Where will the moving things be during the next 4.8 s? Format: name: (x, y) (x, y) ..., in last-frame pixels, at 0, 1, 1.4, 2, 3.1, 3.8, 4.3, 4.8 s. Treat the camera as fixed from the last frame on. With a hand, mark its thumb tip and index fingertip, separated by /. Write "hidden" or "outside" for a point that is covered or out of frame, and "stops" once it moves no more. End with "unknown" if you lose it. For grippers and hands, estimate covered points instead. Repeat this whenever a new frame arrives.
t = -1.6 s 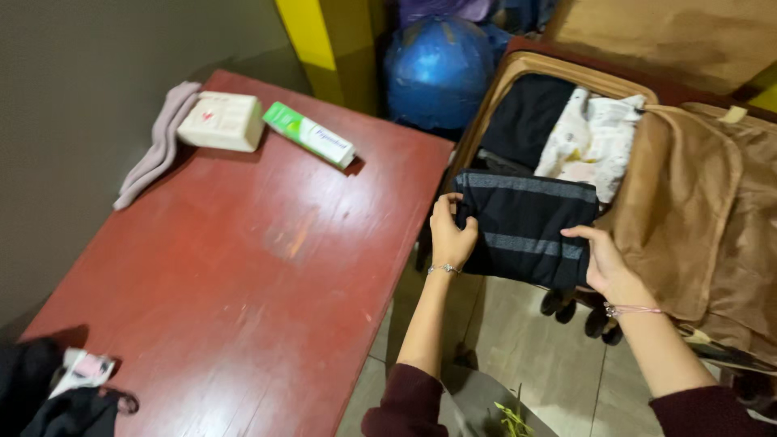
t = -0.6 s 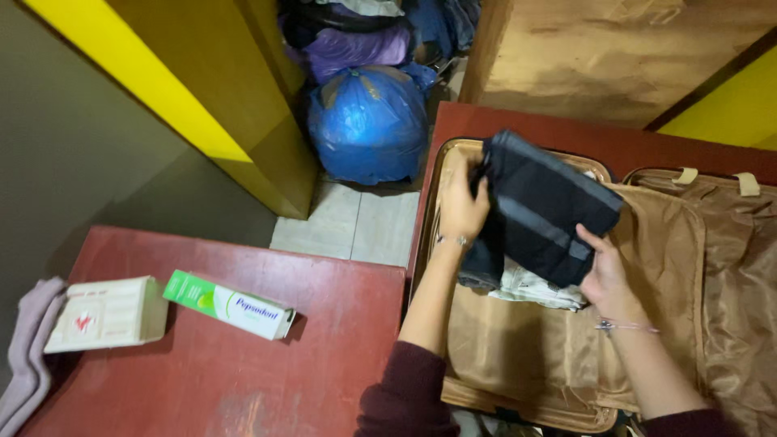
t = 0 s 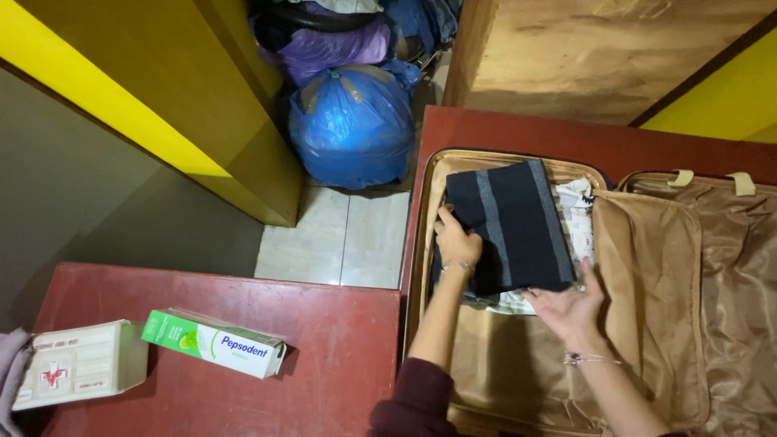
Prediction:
folded black garment with grey stripes: (510, 228) (511, 252) (508, 248) (492, 239) (482, 252) (485, 232) (487, 228) (474, 233)
left hand: (471, 233)/(448, 203) (454, 209)/(452, 196) (449, 209)/(460, 186) (447, 211)/(455, 175) (474, 198)/(480, 173) (517, 260)/(524, 221) (519, 261)/(524, 223) (519, 252)/(507, 205)
right hand: (584, 258)/(542, 253) (529, 239)/(522, 237) (515, 226)/(512, 223) (459, 236)/(460, 201) (478, 241)/(484, 197) (532, 240)/(538, 218) (528, 256)/(535, 235) (524, 234)/(533, 217)

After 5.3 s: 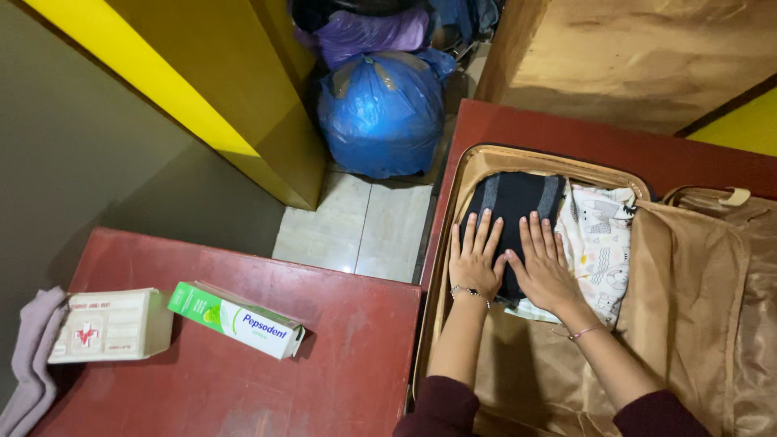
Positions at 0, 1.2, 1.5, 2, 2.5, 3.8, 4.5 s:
folded black garment with grey stripes: (512, 228) (527, 209) (527, 209) (527, 209) hidden hidden hidden
left hand: (505, 255)/(498, 217) (409, 332)/(380, 306) (391, 402)/(358, 383) outside outside outside outside
right hand: (509, 254)/(526, 219) (552, 296)/(554, 245) (521, 333)/(513, 285) (410, 395)/(387, 355) outside outside outside

